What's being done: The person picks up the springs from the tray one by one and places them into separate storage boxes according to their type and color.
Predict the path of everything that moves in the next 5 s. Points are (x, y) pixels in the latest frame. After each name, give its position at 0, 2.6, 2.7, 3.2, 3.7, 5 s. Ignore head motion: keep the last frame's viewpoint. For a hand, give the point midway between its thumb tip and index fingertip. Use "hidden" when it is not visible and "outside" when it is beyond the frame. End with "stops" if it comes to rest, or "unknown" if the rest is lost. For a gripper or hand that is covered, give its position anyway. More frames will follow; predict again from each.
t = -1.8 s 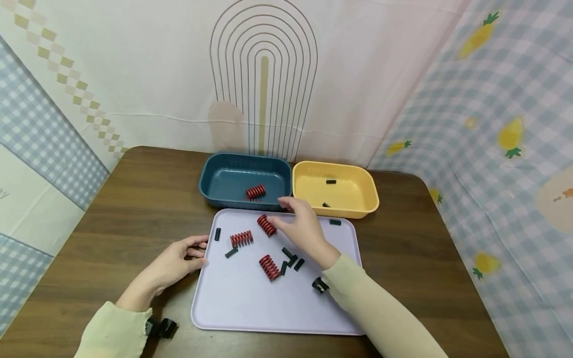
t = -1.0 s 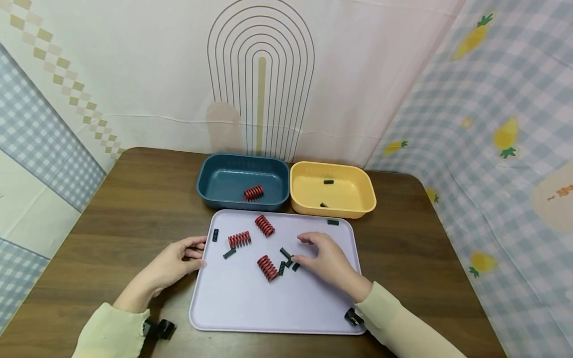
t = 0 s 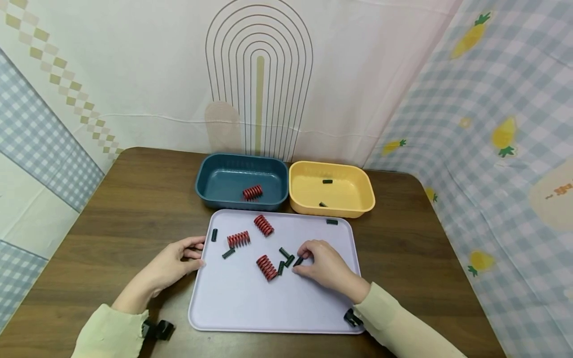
small dark green spring: (298, 263) (339, 193) (339, 193) (338, 193) (329, 201) hidden
right hand: (298, 263) (337, 191) (337, 191) (337, 191) (338, 190) (335, 225)

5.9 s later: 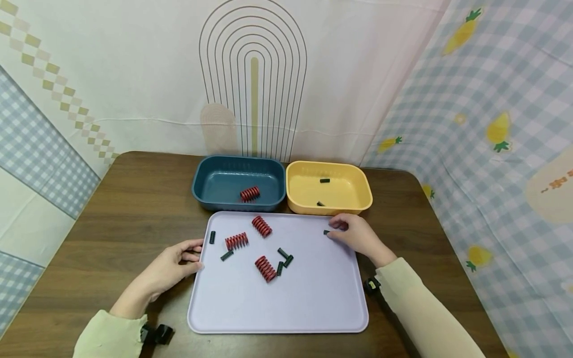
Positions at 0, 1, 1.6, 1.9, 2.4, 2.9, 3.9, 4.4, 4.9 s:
small dark green spring: (328, 233) (329, 232) (328, 222) (327, 211) (330, 196) (333, 192) (330, 201) stops
right hand: (330, 229) (331, 234) (330, 224) (329, 214) (332, 197) (333, 193) (334, 194) (333, 196) (310, 212)

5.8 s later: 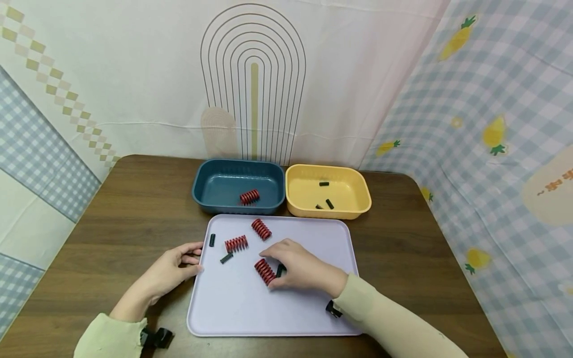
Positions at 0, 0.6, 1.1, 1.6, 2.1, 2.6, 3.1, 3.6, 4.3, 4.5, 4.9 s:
large red spring: (265, 271) (264, 271) (263, 273) (266, 221) (264, 189) (262, 193) (261, 193) (250, 183) stops
right hand: (266, 270) (263, 273) (263, 273) (266, 221) (264, 191) (260, 197) (260, 195) (261, 190) (279, 223) (283, 236) (287, 261)

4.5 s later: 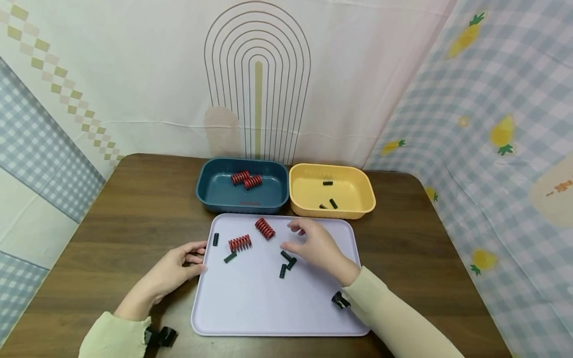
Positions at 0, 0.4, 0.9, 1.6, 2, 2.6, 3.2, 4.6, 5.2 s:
small dark green spring: (292, 264) (292, 264) (293, 262) (295, 252) (298, 237) (304, 214) (319, 188) (306, 183) (306, 183)
right hand: (287, 236) (291, 261) (291, 264) (292, 255) (296, 238) (302, 214) (315, 187) (317, 188) (303, 211)

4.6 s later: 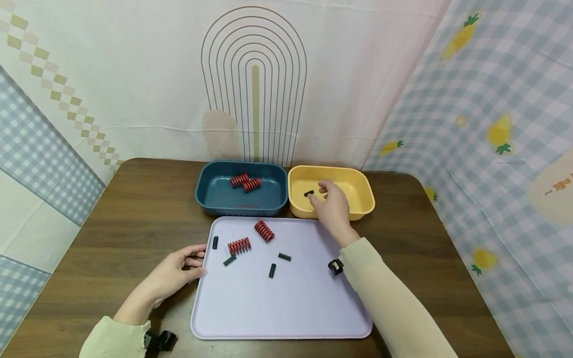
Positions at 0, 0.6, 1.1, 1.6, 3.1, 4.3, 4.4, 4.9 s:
small dark green spring: (285, 257) (285, 257) (285, 257) (283, 256) (287, 248) (309, 192) (309, 192) (308, 208)
right hand: (315, 190) (302, 212) (290, 236) (286, 255) (293, 251) (310, 195) stops

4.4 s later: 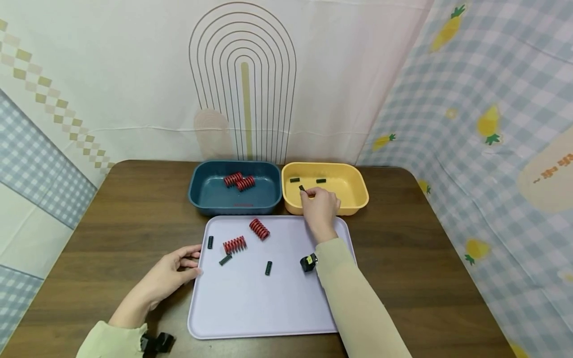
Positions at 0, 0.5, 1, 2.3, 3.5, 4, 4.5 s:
small dark green spring: (303, 189) (302, 204) stops
right hand: (304, 192) (304, 193) (305, 191) (270, 219) (262, 231) (265, 232) (266, 235)

